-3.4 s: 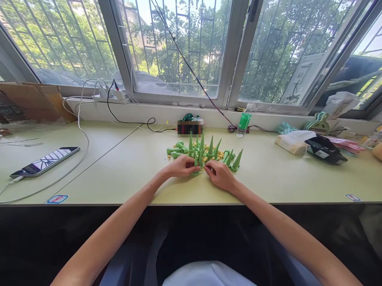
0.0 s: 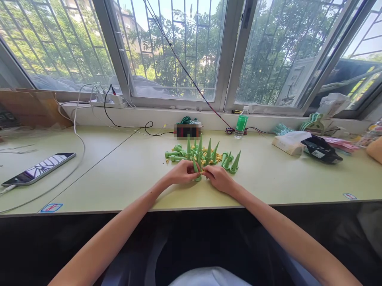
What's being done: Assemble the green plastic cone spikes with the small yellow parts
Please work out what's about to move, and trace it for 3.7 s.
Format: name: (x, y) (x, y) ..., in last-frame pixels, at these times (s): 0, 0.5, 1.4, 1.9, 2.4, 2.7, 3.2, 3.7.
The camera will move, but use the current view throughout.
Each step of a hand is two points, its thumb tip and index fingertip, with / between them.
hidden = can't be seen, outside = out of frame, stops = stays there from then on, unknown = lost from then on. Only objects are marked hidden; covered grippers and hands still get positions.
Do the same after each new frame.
right hand: (203, 173)/(202, 174) (204, 172)/(208, 179) (205, 170)/(208, 178) (203, 171)/(209, 178) (203, 173)/(208, 179) (204, 172)/(209, 180) (205, 169)/(210, 177) (205, 169)/(209, 176)

